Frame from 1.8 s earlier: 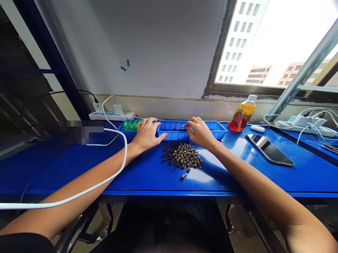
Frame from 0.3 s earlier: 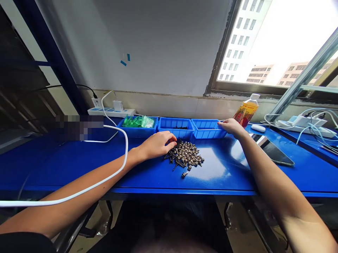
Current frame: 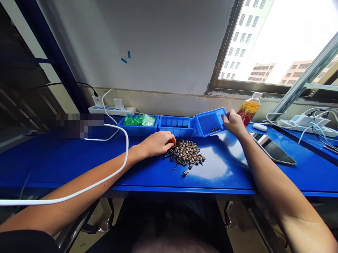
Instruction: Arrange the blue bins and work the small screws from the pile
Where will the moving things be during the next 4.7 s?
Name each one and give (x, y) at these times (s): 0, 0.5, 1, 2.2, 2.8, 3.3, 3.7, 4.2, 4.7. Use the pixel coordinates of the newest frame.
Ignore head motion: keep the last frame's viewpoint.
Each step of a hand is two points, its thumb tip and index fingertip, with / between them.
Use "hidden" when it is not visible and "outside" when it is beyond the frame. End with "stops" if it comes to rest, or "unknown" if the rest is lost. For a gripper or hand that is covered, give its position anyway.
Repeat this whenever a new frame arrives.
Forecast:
left hand: (172, 144)/(174, 146) (170, 146)/(174, 147) (163, 130)/(167, 124) (169, 129)/(172, 126) (184, 144)/(183, 145) (180, 140)/(183, 142) (181, 139)/(186, 139) (180, 144)/(182, 146) (183, 144)/(182, 147)
right hand: (221, 116)/(221, 117) (222, 121)/(222, 125) (218, 121)/(219, 127) (220, 120)/(221, 123) (195, 122)/(195, 123) (190, 124)/(189, 124) (189, 122)/(188, 122) (184, 129)/(182, 129) (181, 131)/(181, 131)

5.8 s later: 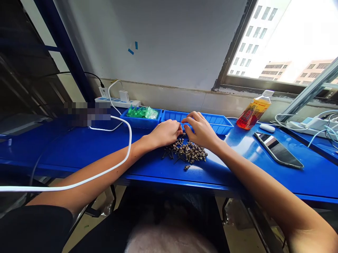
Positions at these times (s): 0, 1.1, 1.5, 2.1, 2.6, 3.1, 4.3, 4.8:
left hand: (180, 131)/(179, 134) (180, 123)/(180, 125) (181, 122)/(180, 126) (181, 123)/(181, 125) (181, 122)/(181, 124) (179, 121)/(180, 126) (179, 121)/(179, 123) (182, 125)/(181, 123)

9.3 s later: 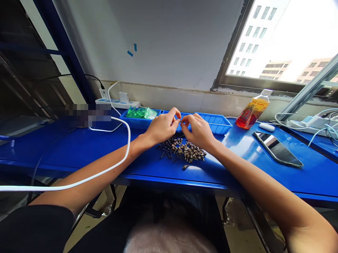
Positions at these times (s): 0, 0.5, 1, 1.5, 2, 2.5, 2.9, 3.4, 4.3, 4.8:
left hand: (178, 121)/(179, 119) (177, 120)/(178, 121) (177, 120)/(178, 122) (178, 120)/(177, 125) (177, 121)/(179, 121) (177, 119)/(177, 125) stops

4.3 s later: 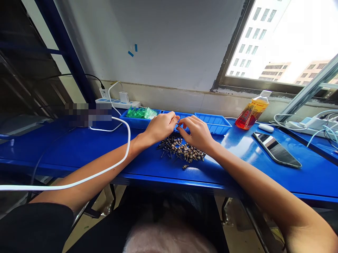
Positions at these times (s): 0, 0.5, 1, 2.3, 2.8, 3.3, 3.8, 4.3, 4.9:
right hand: (178, 127)/(177, 128) (179, 126)/(177, 126) (179, 126)/(177, 126) (178, 128)/(178, 127) (178, 127)/(177, 128) (179, 126)/(178, 126) (179, 126)/(177, 126) (180, 124)/(177, 122) (182, 123)/(180, 121)

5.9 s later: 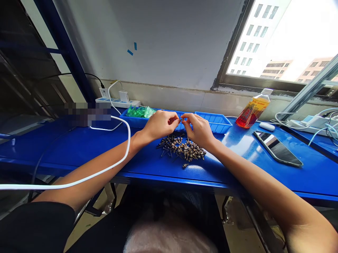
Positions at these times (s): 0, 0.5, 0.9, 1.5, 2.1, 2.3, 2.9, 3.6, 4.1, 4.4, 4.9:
left hand: (178, 121)/(178, 126) (178, 120)/(177, 120) (177, 122)/(177, 120) (177, 121)/(177, 120) (176, 120)/(177, 119) (176, 121)/(178, 120) (176, 121)/(177, 121) (178, 121)/(178, 121) (177, 120)/(178, 119) (176, 119)/(177, 119) (178, 120)/(179, 122)

